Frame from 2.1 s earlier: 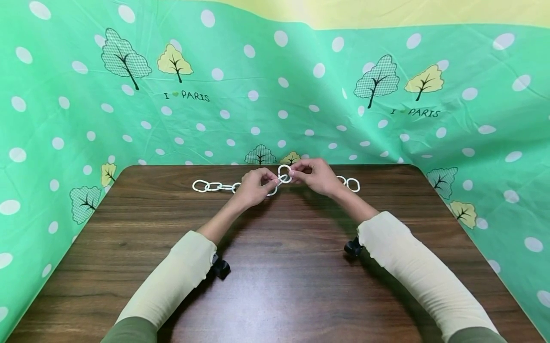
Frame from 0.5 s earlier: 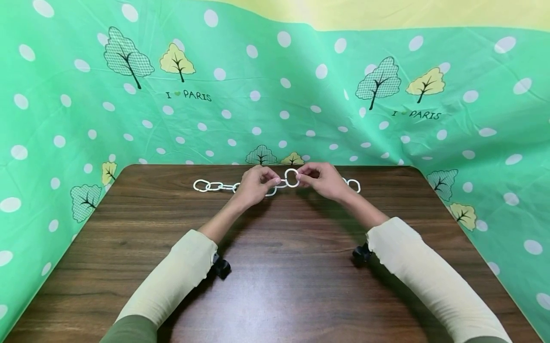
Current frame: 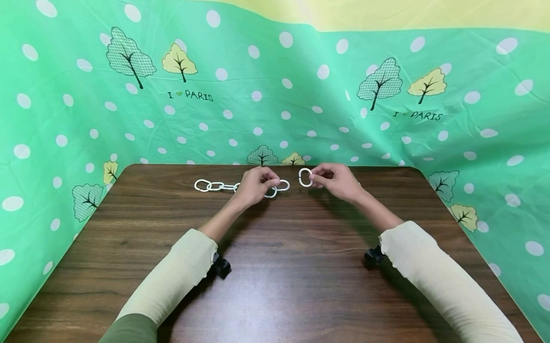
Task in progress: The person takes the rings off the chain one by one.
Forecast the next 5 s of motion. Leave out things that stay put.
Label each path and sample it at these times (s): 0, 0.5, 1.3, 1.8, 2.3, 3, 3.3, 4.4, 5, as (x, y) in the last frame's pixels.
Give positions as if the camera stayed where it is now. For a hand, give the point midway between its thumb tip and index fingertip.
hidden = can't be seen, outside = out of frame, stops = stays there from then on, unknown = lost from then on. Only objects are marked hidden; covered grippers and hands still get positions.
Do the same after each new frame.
white plastic ring: (306, 177) (318, 177) (324, 187) (324, 190) stops
white plastic ring: (282, 185) (284, 182) (285, 178) (287, 176) stops
white plastic ring: (271, 192) (273, 191) (278, 190) (280, 188) stops
right hand: (319, 177) (331, 176) (337, 186) (338, 189) (338, 189) (322, 180) (315, 176) (300, 173) (299, 173)

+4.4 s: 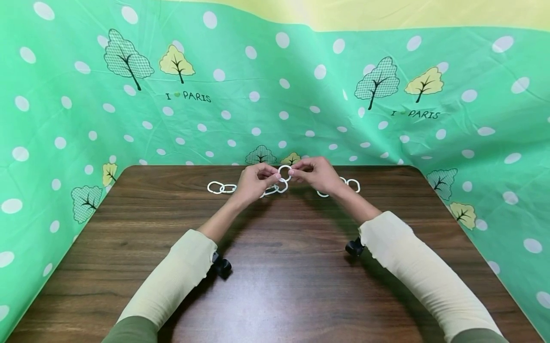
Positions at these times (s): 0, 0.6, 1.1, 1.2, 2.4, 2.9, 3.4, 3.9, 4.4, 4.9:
white plastic ring: (284, 173) (285, 174) (286, 174) (288, 175) (288, 177) (287, 177) (287, 177) (286, 176) (289, 176) (301, 175)
right hand: (298, 173) (298, 172) (299, 173) (300, 174) (301, 175) (300, 175) (300, 177) (298, 176) (302, 176) (314, 174)

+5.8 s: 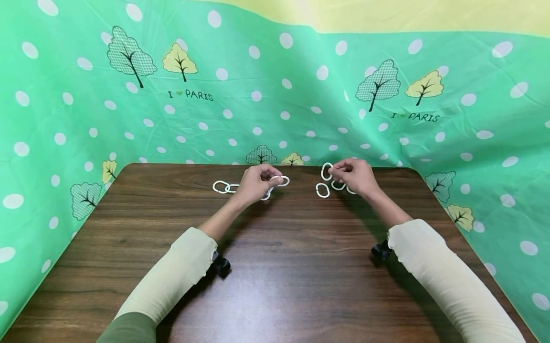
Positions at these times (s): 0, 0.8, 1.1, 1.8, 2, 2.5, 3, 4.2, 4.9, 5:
right hand: (340, 171) (338, 175) (339, 176) (333, 176) (328, 176) (315, 179) (303, 183) stops

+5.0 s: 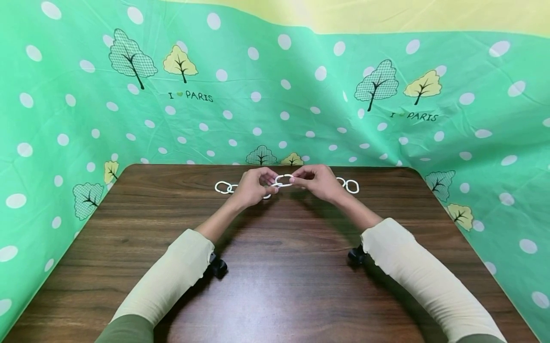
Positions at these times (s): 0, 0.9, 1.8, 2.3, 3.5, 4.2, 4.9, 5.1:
white plastic chain: (237, 189) (238, 190) (241, 189) (242, 189) (241, 190) (247, 191) stops
white plastic ring: (284, 180) (287, 180) (287, 182) (287, 182) (288, 186) (305, 191) (325, 193) (329, 194)
right hand: (299, 180) (299, 177) (297, 178) (296, 178) (299, 181) (314, 182) (335, 185) (338, 185)

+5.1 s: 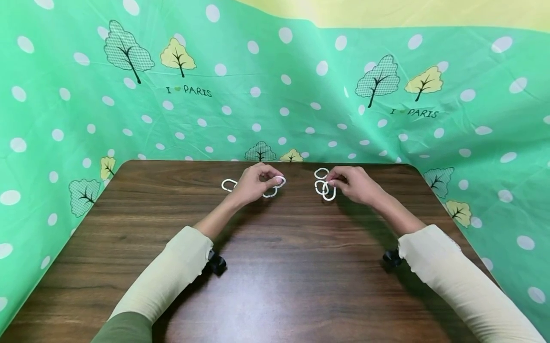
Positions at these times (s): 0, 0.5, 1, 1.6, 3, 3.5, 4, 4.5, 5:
white plastic chain: (249, 188) (250, 188) (266, 191) (270, 191) stops
white plastic ring: (278, 182) (279, 182) (280, 182) (286, 183) (286, 183) (285, 182) (287, 177) (288, 174) (288, 170)
right hand: (337, 182) (342, 184) (343, 186) (336, 183) (297, 182) (296, 180) (298, 176) (300, 173) (300, 168)

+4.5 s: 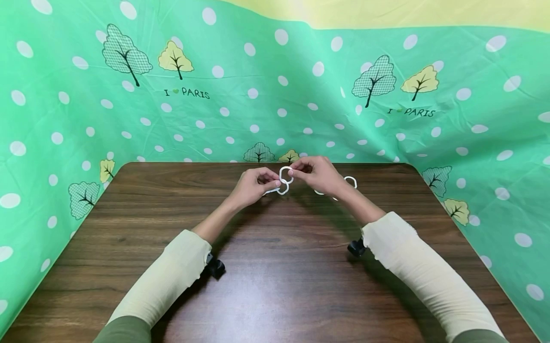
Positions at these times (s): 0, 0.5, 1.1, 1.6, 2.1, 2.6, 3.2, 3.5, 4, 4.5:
white plastic ring: (286, 174) (286, 170) (285, 168) (286, 169) (286, 172) (283, 173) (284, 171) (287, 170) (297, 170) (306, 178)
right hand: (298, 173) (298, 169) (297, 166) (298, 167) (297, 170) (295, 172) (296, 169) (298, 166) (308, 166) (317, 173)

